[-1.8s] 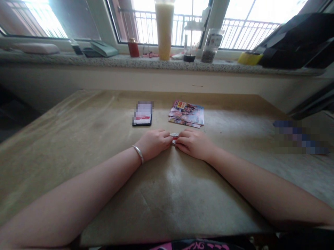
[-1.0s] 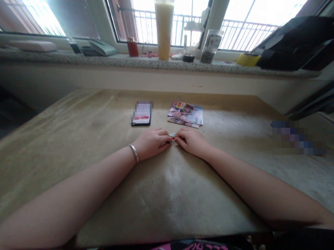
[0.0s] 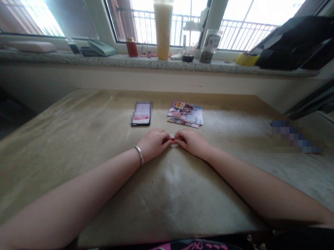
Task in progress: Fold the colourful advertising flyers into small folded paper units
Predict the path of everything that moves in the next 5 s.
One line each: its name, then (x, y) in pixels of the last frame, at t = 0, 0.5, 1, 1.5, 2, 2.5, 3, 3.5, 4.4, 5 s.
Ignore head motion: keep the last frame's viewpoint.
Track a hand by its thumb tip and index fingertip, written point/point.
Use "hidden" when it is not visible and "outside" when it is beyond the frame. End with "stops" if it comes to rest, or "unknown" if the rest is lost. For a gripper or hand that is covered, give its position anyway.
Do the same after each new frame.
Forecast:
left hand: (172, 142)/(168, 144) (171, 141)/(168, 143) (171, 142)/(170, 142) (169, 144)/(173, 144) (171, 143)/(173, 143) (170, 144)/(173, 143) (169, 144)/(175, 144) (169, 145)/(172, 145) stops
right hand: (175, 141)/(176, 141) (176, 141)/(181, 144) (176, 141)/(180, 143) (178, 140)/(181, 143) (177, 140)/(181, 142) (178, 140)/(182, 142) (181, 143)/(176, 144) (182, 144)/(178, 145) (187, 144)/(181, 146) (188, 145)/(186, 147)

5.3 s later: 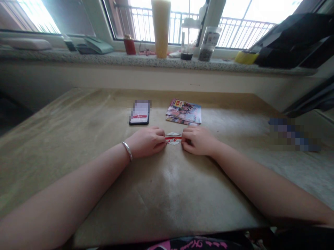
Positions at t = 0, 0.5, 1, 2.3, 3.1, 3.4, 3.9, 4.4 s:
left hand: (166, 143)/(163, 144) (168, 140)/(169, 133) (167, 141)/(169, 131) (168, 142)/(169, 141) stops
right hand: (184, 142)/(184, 143) (176, 142)/(176, 133) (176, 141)/(175, 129) (178, 140)/(176, 140) (175, 144)/(173, 143) (175, 145)/(174, 145) (173, 144)/(174, 143) (175, 141)/(175, 143)

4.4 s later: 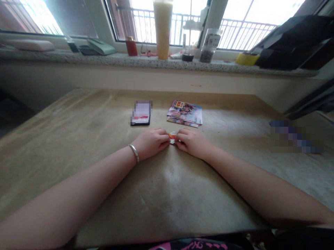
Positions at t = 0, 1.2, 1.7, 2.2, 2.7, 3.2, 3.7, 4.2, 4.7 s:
left hand: (169, 142)/(169, 143) (169, 142)/(173, 139) (167, 143)/(175, 140) (169, 143)/(173, 142) (169, 143)/(172, 141) (170, 143)/(173, 142) (168, 143)/(174, 141) (164, 144)/(172, 142) (163, 143)/(168, 144)
right hand: (176, 142)/(176, 144) (177, 138)/(179, 140) (178, 139)/(178, 138) (178, 141)/(176, 142) (178, 141)/(177, 142) (178, 140)/(176, 142) (179, 141)/(175, 143) (182, 142)/(178, 143) (185, 142)/(182, 143)

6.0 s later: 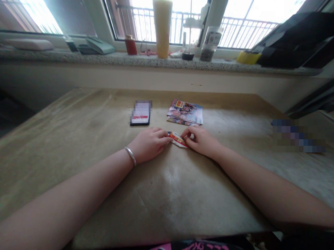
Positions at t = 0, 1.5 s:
right hand: (187, 139)/(183, 139) (179, 145)/(175, 143)

